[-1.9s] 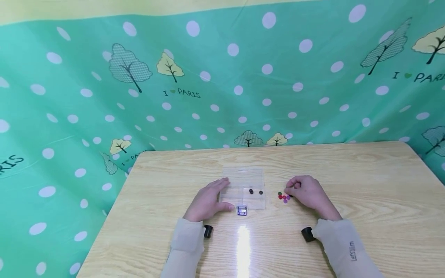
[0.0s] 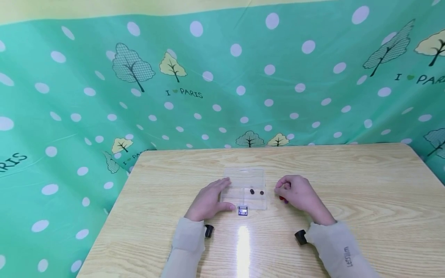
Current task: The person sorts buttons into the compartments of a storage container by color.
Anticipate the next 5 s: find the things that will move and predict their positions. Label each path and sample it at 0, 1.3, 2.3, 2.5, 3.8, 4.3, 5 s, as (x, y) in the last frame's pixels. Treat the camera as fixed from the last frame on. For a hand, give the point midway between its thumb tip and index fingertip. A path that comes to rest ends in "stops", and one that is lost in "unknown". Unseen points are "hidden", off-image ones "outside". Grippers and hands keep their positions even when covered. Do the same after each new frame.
green button: (276, 192) (265, 195) (261, 201) (261, 202) stops
right hand: (275, 190) (263, 197) (258, 203) (258, 204) (272, 194) (287, 188) (292, 193)

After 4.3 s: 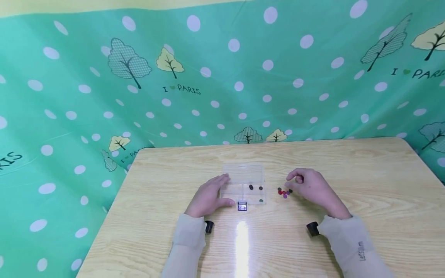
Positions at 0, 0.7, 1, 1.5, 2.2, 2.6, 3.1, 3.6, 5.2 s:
right hand: (286, 184) (291, 189) (291, 191) (290, 191) (289, 193) (289, 193) (290, 192) (291, 193) (288, 195)

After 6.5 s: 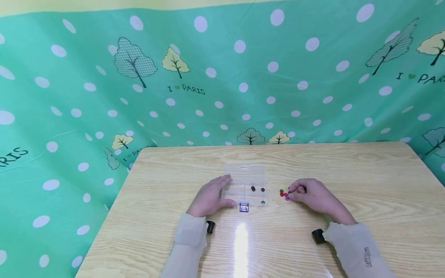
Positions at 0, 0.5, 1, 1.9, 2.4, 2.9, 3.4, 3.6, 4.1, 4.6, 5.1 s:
green button: (289, 192) (280, 190) (273, 191) (262, 194) (259, 196) (258, 197) stops
right hand: (288, 196) (279, 194) (272, 194) (261, 197) (258, 199) (256, 200) (255, 200) (257, 197) (261, 189) (269, 181) (277, 183)

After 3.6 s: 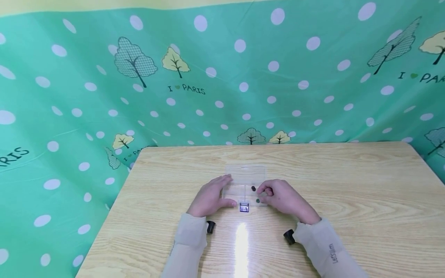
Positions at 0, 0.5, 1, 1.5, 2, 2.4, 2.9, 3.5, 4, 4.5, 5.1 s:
right hand: (258, 197) (262, 189) (269, 181) (277, 184) (279, 188) (279, 191) (281, 189) (282, 191) (283, 191) (279, 189) (277, 190)

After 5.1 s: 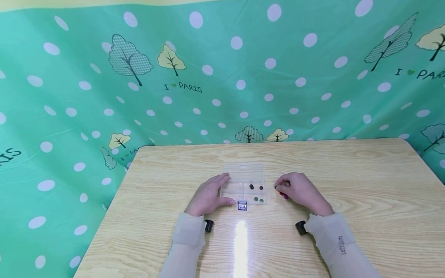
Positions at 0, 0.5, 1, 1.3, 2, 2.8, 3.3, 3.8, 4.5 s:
green button: (275, 188) (275, 185) (272, 184) (270, 184) (265, 186) (257, 186) (254, 188) (252, 189) (250, 193)
right hand: (275, 189) (274, 187) (272, 186) (270, 185) (265, 186) (257, 188) (254, 190) (251, 191) (249, 194)

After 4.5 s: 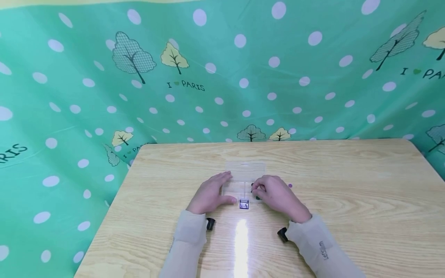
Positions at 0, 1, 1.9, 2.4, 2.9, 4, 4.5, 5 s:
right hand: (251, 193) (250, 197) (252, 194) (256, 188) (266, 185) (286, 180) (288, 183) (290, 183)

